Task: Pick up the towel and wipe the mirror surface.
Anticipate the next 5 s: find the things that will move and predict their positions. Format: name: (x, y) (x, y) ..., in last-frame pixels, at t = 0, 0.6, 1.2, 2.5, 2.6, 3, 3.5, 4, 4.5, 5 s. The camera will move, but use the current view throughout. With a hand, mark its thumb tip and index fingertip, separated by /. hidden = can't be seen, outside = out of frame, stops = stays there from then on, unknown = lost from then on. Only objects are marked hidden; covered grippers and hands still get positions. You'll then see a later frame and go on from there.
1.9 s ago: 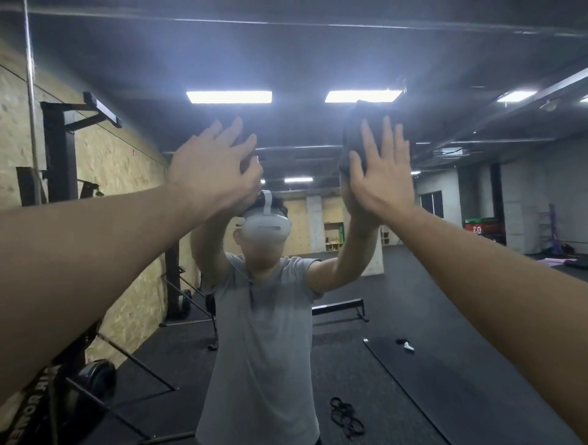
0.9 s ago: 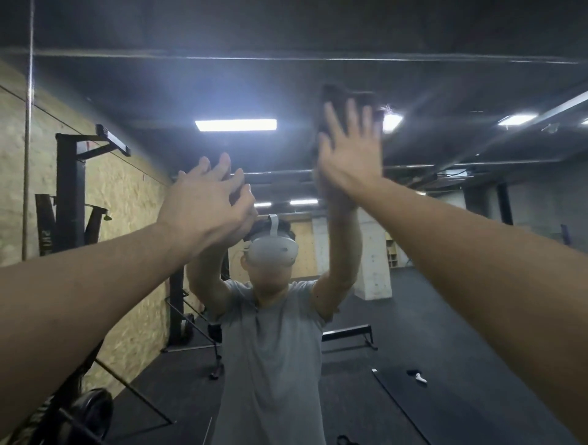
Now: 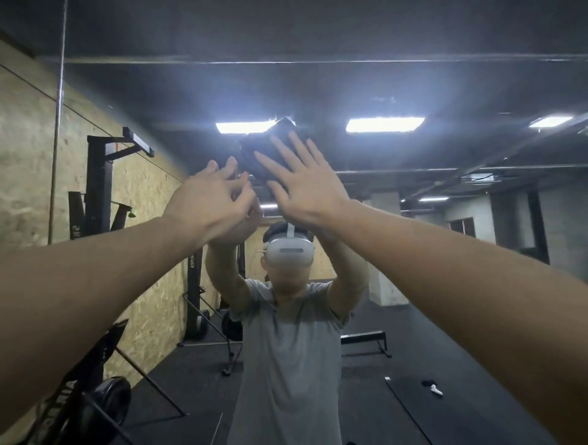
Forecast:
dark gray towel: (273, 152) (330, 95) (355, 97) (238, 97) (270, 106) (315, 62) (317, 67) (200, 64) (268, 61) (188, 149)
left hand: (249, 183)/(248, 181) (247, 187)/(247, 176) (235, 152)/(235, 146) (226, 144)/(225, 136) (224, 143)/(219, 144) (228, 147)/(220, 144) (223, 152)/(219, 142) (221, 144)/(221, 144) (211, 146)/(214, 142) (139, 160)/(147, 134)
right hand: (269, 180)/(259, 153) (313, 111)/(319, 80) (336, 113)/(347, 83) (231, 118)/(223, 92) (264, 119)/(255, 93) (296, 78)/(304, 48) (302, 83)/(308, 54) (197, 82)/(187, 56) (249, 76)/(255, 45) (187, 170)/(182, 143)

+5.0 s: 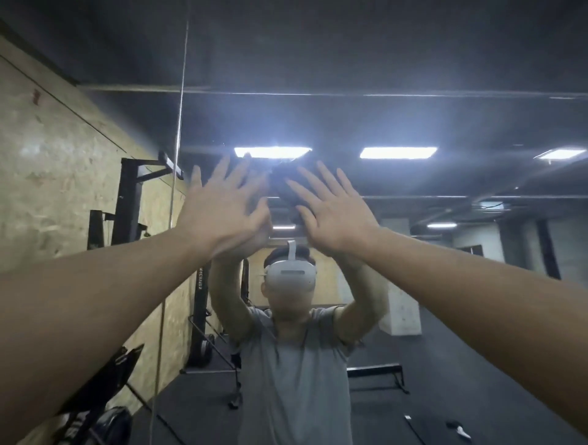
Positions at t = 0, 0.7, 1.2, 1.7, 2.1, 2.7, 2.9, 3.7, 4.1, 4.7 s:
dark gray towel: (300, 186) (220, 109) (301, 116) (190, 89) (272, 82) (187, 107) (262, 111) (265, 55) (176, 73) (255, 115)
left hand: (264, 197)/(263, 171) (226, 182)/(218, 170) (228, 180)/(220, 174) (161, 161)/(164, 149) (157, 162)/(158, 158) (159, 165)/(164, 158) (160, 159)/(160, 165) (156, 152)/(165, 151) (155, 140)/(163, 124) (138, 169)/(147, 165)
right hand: (301, 206)/(291, 180) (206, 130)/(202, 104) (293, 132)/(294, 106) (173, 106)/(176, 79) (260, 96)/(270, 72) (182, 123)/(180, 95) (249, 122)/(255, 96) (248, 66)/(259, 45) (161, 90)/(160, 65) (238, 128)/(252, 102)

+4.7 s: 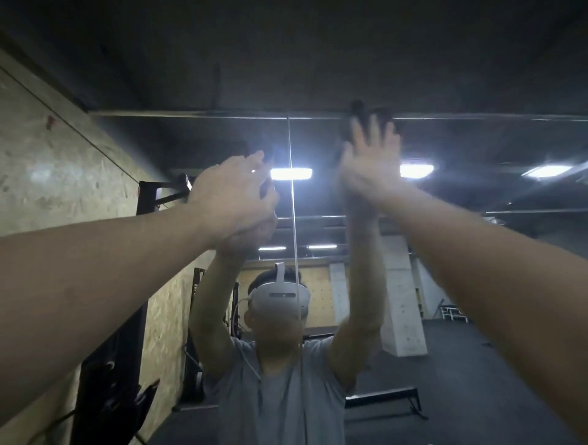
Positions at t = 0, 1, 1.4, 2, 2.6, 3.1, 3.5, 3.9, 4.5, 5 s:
dark gray towel: (366, 131) (358, 180) (343, 205) (320, 223) (431, 250) (303, 308) (465, 306) (338, 333) (524, 345) (329, 403)
left hand: (268, 185)/(265, 182) (269, 216)/(268, 222) (281, 215)/(269, 224) (280, 274)/(270, 246) (292, 309)/(280, 272) (279, 341)/(265, 301) (298, 371)/(286, 319) (296, 369)/(289, 316) (315, 383)/(289, 328) outside/(286, 405)
right hand: (349, 144)/(359, 119) (336, 198)/(342, 165) (335, 223)/(330, 193) (303, 247)/(308, 208) (414, 269)/(420, 236) (295, 354)/(288, 312) (452, 329)/(455, 293) (321, 377)/(322, 325) (503, 366)/(516, 328) outside/(308, 405)

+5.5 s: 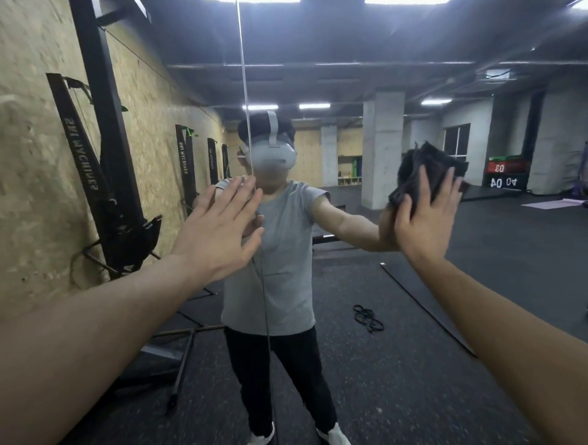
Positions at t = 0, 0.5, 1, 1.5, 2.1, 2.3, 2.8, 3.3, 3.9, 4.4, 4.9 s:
dark gray towel: (427, 176) (284, 230) (393, 214) (280, 258) (332, 240) (284, 260) (337, 294) (294, 303) (392, 320) (292, 356) (418, 360)
left hand: (261, 226)/(256, 184) (255, 231)/(251, 192) (249, 257)/(245, 220) (251, 269)/(244, 232) (260, 276)/(246, 239) (258, 282)/(246, 245) (259, 302)/(247, 261) (261, 340)/(251, 300) (276, 372)/(262, 333) (265, 379)/(259, 340) (274, 399)/(265, 361)
right hand: (407, 197)/(424, 167) (269, 263)/(260, 232) (379, 233)/(392, 203) (272, 292)/(258, 266) (327, 267)/(317, 238) (276, 295)/(264, 263) (336, 319)/(322, 295) (280, 331)/(279, 298) (382, 339)/(380, 311) (278, 388)/(273, 358) (403, 374)/(415, 350)

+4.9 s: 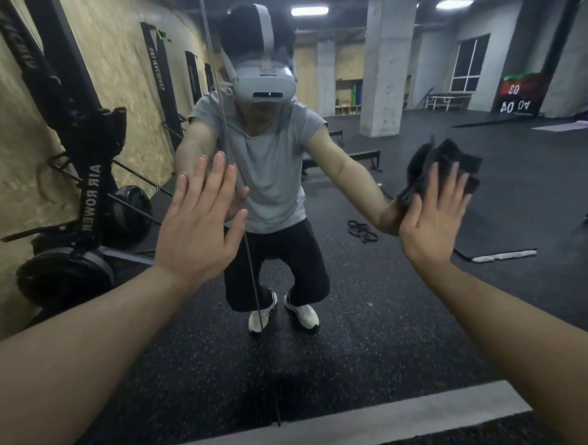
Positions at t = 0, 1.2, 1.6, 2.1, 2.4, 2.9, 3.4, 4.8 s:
dark gray towel: (439, 174) (393, 213) (280, 259) (381, 258) (275, 290) (374, 286) (308, 301) (271, 335)
left hand: (240, 208)/(226, 164) (254, 254)/(238, 211) (256, 264)/(238, 217) (251, 311)/(236, 267) (253, 315)/(237, 273) (268, 330)/(251, 289) (261, 337)/(252, 294) (260, 359)/(253, 321)
right hand: (416, 196)/(436, 164) (367, 230)/(391, 201) (275, 289)/(261, 265) (361, 276)/(376, 247) (265, 318)/(259, 291) (357, 300)/(366, 272) (289, 320)/(296, 293) (268, 359)/(258, 341)

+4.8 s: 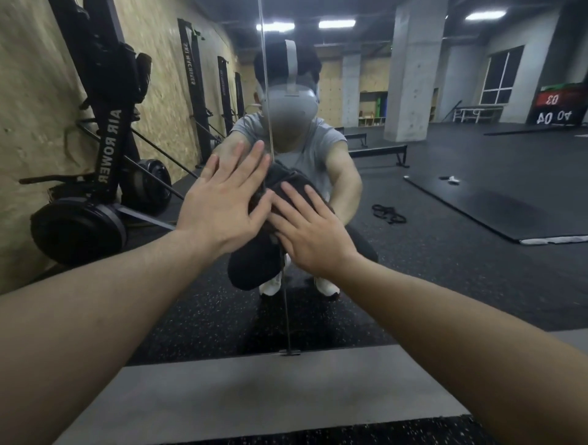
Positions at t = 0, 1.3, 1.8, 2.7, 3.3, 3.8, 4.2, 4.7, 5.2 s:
dark gray towel: (287, 195) (326, 232) (465, 228) (383, 271) (312, 280) (358, 303) (416, 302) (299, 319) (424, 322)
left hand: (270, 192)/(264, 150) (274, 238)/(264, 198) (277, 256)/(274, 216) (285, 259)/(274, 217) (278, 290)/(273, 250) (292, 310)/(277, 266) (292, 313)/(278, 272) (293, 317)/(280, 275) (296, 323)/(281, 284)
right hand: (281, 229)/(268, 201) (333, 262)/(320, 237) (440, 243)/(468, 220) (383, 298)/(373, 273) (306, 314)/(292, 287) (366, 329)/(343, 310) (423, 328)/(401, 307) (303, 351)/(279, 332) (441, 339)/(411, 326)

